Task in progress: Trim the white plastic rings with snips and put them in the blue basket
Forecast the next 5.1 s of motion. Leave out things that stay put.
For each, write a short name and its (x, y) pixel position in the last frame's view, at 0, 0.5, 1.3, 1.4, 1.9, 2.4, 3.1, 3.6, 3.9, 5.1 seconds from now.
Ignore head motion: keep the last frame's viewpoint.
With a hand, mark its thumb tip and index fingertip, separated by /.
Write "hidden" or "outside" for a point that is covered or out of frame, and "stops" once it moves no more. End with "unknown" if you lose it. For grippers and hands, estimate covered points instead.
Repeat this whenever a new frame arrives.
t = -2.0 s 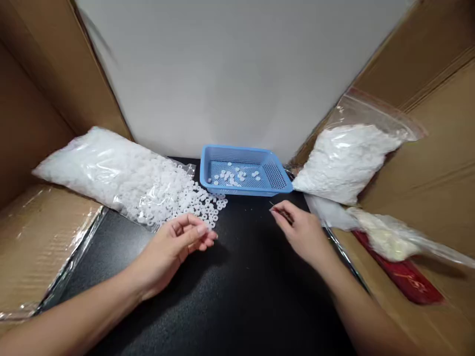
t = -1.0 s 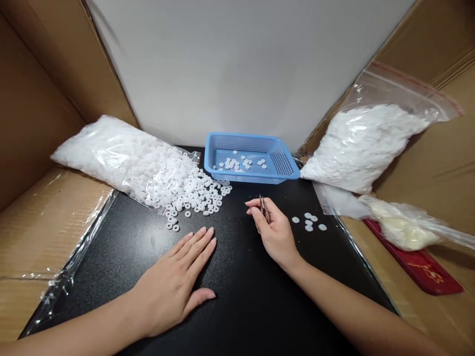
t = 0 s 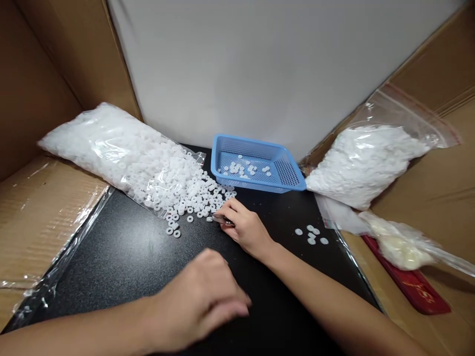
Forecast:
small metal snips: (225, 221) (240, 222) (246, 237) (245, 237) (276, 223) (305, 223) (224, 217) (211, 238) (214, 242) (218, 245)
white plastic ring: (209, 219) (214, 232) (217, 240) (217, 240) (267, 225) hidden hidden hidden hidden hidden
left hand: (243, 308)/(253, 314) (219, 234)/(214, 233) (223, 241)/(220, 229) (222, 242)/(220, 229) (195, 201)/(203, 198) (206, 221)/(207, 223) (173, 224)/(175, 224) (185, 239)/(187, 236) (193, 226)/(186, 224) (186, 237)/(193, 242)
right hand: (220, 222)/(214, 221) (216, 232)/(217, 234) (219, 243)/(212, 234) (219, 245)/(212, 235) (264, 225)/(263, 227) (298, 225)/(298, 225) (218, 221)/(218, 222) (200, 238)/(200, 242) (199, 247)/(206, 249) (207, 243)/(204, 249)

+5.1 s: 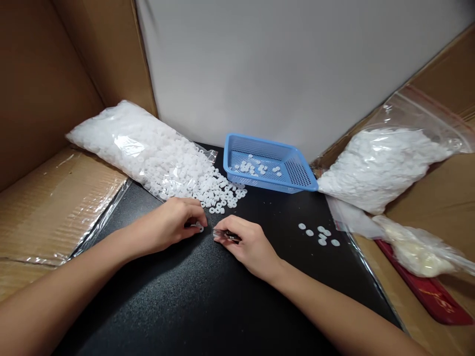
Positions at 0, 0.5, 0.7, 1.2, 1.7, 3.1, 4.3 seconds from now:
small metal snips: (230, 236) (230, 234) (234, 229) (233, 229) (249, 219) (254, 240) (254, 238)
stack of white plastic rings: (217, 234) (219, 234) (221, 229) (221, 228) (226, 225) (228, 241) (231, 241)
left hand: (199, 227)/(206, 232) (201, 233)/(209, 226) (193, 233)/(195, 225) (199, 228)/(197, 228) (222, 223)/(222, 216) (238, 232)/(240, 213) (239, 239)/(239, 219)
right hand: (219, 234)/(216, 240) (219, 235)/(220, 238) (222, 231)/(224, 234) (220, 230)/(223, 233) (222, 226)/(227, 222) (220, 250)/(224, 235) (225, 251)/(228, 235)

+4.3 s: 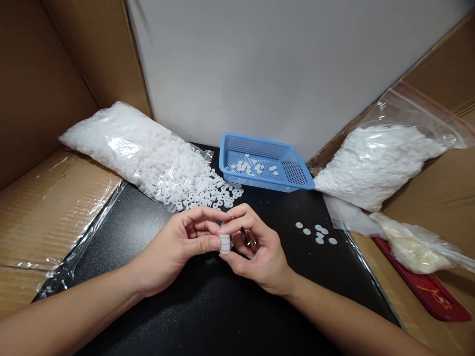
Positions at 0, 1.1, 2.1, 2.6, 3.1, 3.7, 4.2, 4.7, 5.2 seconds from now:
small metal snips: (249, 239) (247, 238) (254, 247) (256, 225) (242, 214) (300, 220) (275, 235) (242, 251) (250, 244)
stack of white plastic rings: (225, 243) (224, 243) (222, 238) (240, 213) hidden hidden hidden hidden hidden
stack of white plastic rings: hidden hidden hidden hidden hidden (191, 220) (195, 226) (214, 246) (224, 244)
left hand: (232, 240)/(233, 220) (233, 240)/(234, 218) (228, 237)/(223, 218) (217, 220)/(210, 208) (211, 209)/(205, 199) (189, 223)/(199, 215) (199, 231)/(201, 234) (222, 257)/(215, 256) (233, 240)/(232, 230)
right hand: (219, 253)/(222, 236) (220, 254)/(222, 238) (221, 247)/(224, 234) (242, 213)/(244, 207) (227, 211)/(222, 202) (287, 215)/(289, 223) (262, 229)/(256, 228) (210, 256)/(212, 241) (217, 256)/(221, 236)

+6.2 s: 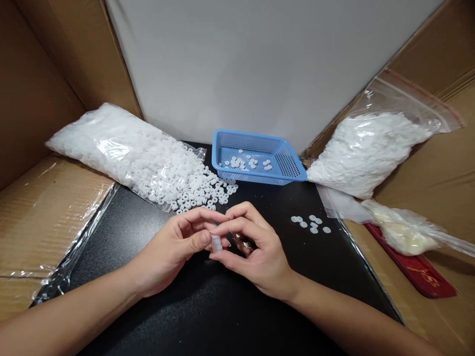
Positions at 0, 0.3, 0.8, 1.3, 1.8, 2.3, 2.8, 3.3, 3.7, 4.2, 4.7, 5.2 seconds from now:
small metal snips: (243, 245) (246, 244) (245, 241) (245, 241) (249, 243) (251, 244) (253, 244) (250, 235) (249, 242) (251, 247) stops
left hand: (221, 234)/(229, 222) (217, 241)/(230, 223) (219, 225)/(224, 216) (223, 240)/(224, 216) (219, 248)/(232, 214) (223, 258)/(236, 219) (216, 259)/(236, 213) (218, 241)/(232, 214) (222, 258)/(233, 218) (219, 241)/(233, 218) (221, 248)/(231, 218) (220, 243)/(231, 218)
right hand: (211, 253)/(213, 237) (210, 255)/(215, 238) (212, 248)/(214, 234) (212, 249)/(213, 231) (212, 256)/(215, 234) (218, 257)/(216, 234) (217, 259)/(217, 237) (221, 251)/(217, 230) (217, 257)/(216, 237) (213, 262)/(215, 239) stops

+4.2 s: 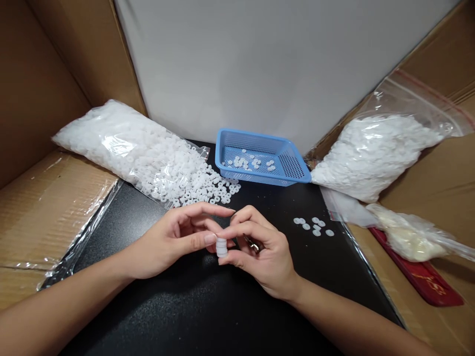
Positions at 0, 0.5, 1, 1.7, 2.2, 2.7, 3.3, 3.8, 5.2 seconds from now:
small metal snips: (254, 246) (250, 247) (251, 245) (249, 247) (248, 247) (250, 245) (248, 246) (247, 250) (247, 253)
right hand: (215, 260)/(217, 237) (212, 262)/(213, 240) (214, 260)/(217, 239) (213, 261)/(218, 240) (211, 259)/(215, 240) (213, 257)/(219, 239) (212, 261)/(216, 239) (212, 260)/(215, 242) (213, 258)/(214, 247)

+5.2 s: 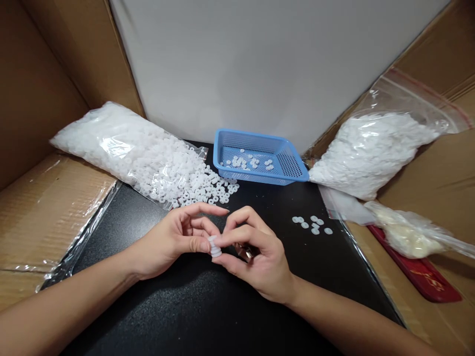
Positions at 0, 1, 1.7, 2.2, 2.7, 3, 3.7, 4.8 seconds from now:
small metal snips: (244, 252) (238, 244) (242, 237) (238, 237) (233, 237) (282, 156) (243, 233) (261, 213)
stack of white plastic rings: (215, 247) (213, 236) (216, 238) (215, 238) (215, 237) (267, 153) (220, 237) hidden
left hand: (220, 244)/(227, 216) (223, 237)/(212, 228) (222, 231)/(221, 211) (222, 234)/(221, 213) (223, 230)/(222, 213) (210, 206)/(203, 217) (227, 238)/(220, 244) (198, 192)/(195, 209)
right hand: (211, 258)/(212, 247) (215, 248)/(218, 224) (216, 243)/(220, 236) (214, 245)/(220, 237) (214, 243)/(215, 235) (262, 157)/(264, 156) (219, 242)/(219, 236) (257, 214)/(253, 212)

